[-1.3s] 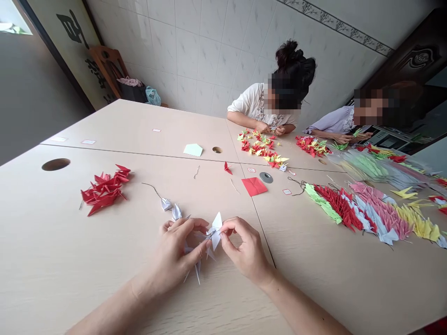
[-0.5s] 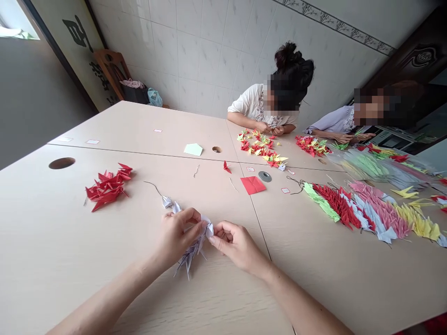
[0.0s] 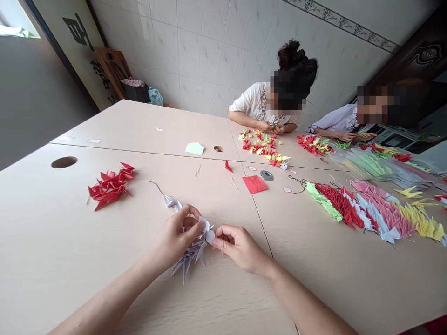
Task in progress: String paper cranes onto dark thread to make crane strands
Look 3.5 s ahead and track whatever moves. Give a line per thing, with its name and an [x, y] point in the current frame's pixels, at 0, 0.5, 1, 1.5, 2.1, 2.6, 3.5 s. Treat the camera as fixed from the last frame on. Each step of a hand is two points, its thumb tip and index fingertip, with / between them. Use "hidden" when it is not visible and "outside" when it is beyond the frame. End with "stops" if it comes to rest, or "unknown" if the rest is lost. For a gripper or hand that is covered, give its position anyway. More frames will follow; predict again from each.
left hand: [207, 221]/[201, 223] [205, 223]/[204, 214] [209, 231]/[211, 223] [211, 239]/[210, 233] [206, 240]/[207, 237] [205, 238]/[208, 228] unknown
right hand: [211, 240]/[214, 247] [212, 241]/[213, 231] [214, 236]/[216, 236] [214, 237]/[218, 233] [215, 234]/[214, 238] [223, 228]/[218, 232] [227, 229]/[226, 230]

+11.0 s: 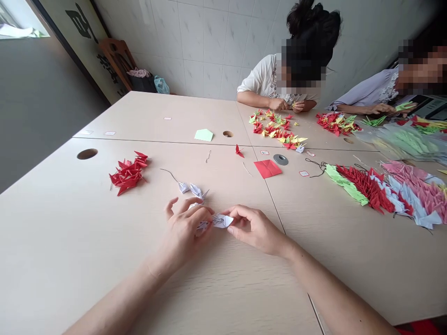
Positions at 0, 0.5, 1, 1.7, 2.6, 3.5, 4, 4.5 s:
left hand: [209, 221]/[211, 224] [213, 222]/[213, 226] [212, 222]/[213, 223] [213, 223]/[216, 218] [212, 222]/[214, 219] [212, 223]/[214, 226] [209, 219]/[215, 215] [209, 219]/[215, 217]
right hand: [231, 227]/[231, 228] [233, 216]/[228, 215] [228, 224]/[233, 223] [231, 229]/[223, 221] [231, 221]/[229, 227] [236, 226]/[236, 231] [235, 222]/[235, 228] [236, 226]/[236, 232]

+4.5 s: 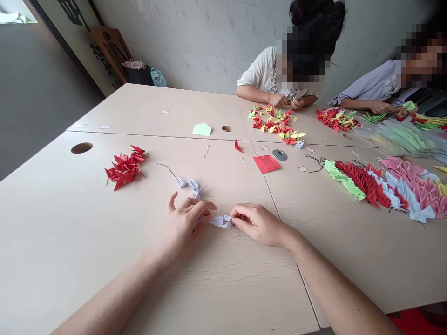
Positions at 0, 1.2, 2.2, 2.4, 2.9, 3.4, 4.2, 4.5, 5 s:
strand of white paper cranes on dark thread: [205, 216] [204, 213] [206, 208] [194, 206] [201, 215] [202, 214] stops
left hand: [207, 214]/[213, 212] [204, 219]/[208, 222] [206, 218]/[211, 216] [212, 223]/[209, 232] [217, 222]/[207, 231] [213, 210]/[205, 218] [208, 209]/[208, 209] [213, 227]/[217, 208] [214, 217]/[212, 216]
right hand: [234, 221]/[234, 227] [220, 224]/[219, 222] [225, 214]/[228, 217] [220, 213]/[227, 221] [216, 230]/[221, 232] [218, 219]/[220, 228] [226, 210]/[230, 219] [227, 208]/[231, 219] [220, 217]/[218, 216]

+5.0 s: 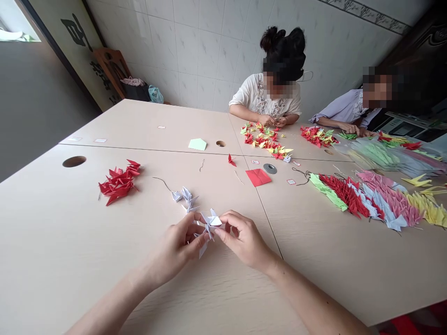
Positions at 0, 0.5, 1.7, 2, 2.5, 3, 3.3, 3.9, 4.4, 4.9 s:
left hand: [210, 231]/[208, 230] [208, 227]/[202, 235] [206, 223]/[202, 225] [208, 233]/[207, 217] [201, 235]/[207, 231] [201, 235]/[206, 232] [201, 233]/[204, 230] [200, 234]/[199, 231] [201, 232]/[199, 232] [202, 226]/[206, 223]
right hand: [216, 231]/[214, 231] [218, 223]/[220, 234] [223, 220]/[228, 231] [232, 214]/[236, 220] [239, 221]/[230, 215] [230, 228]/[227, 231] [235, 225]/[233, 227] [233, 224]/[230, 221] [224, 230]/[226, 236] [221, 226]/[227, 235]

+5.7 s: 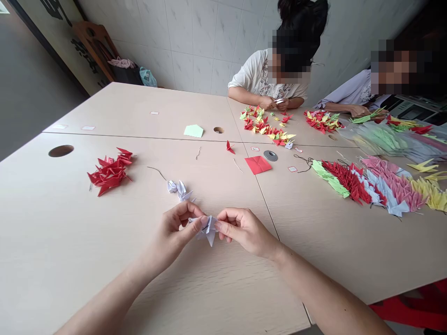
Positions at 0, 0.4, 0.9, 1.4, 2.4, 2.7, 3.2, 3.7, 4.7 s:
strand of white paper cranes on dark thread: [200, 222] [200, 229] [199, 229] [202, 234] [204, 227] [204, 226] [197, 224] [187, 229] [194, 222]
left hand: [209, 216]/[203, 222] [209, 215]/[199, 221] [205, 214]/[199, 213] [207, 226]/[208, 222] [209, 221]/[206, 229] [208, 221]/[206, 225] [198, 224]/[201, 227] [194, 220]/[195, 224] [194, 221]/[194, 228]
right hand: [214, 223]/[217, 233] [215, 224]/[218, 233] [214, 223]/[219, 231] [215, 234]/[215, 235] [218, 224]/[219, 229] [220, 223]/[220, 227] [224, 230]/[223, 232] [216, 230]/[216, 221] [224, 232]/[218, 213]

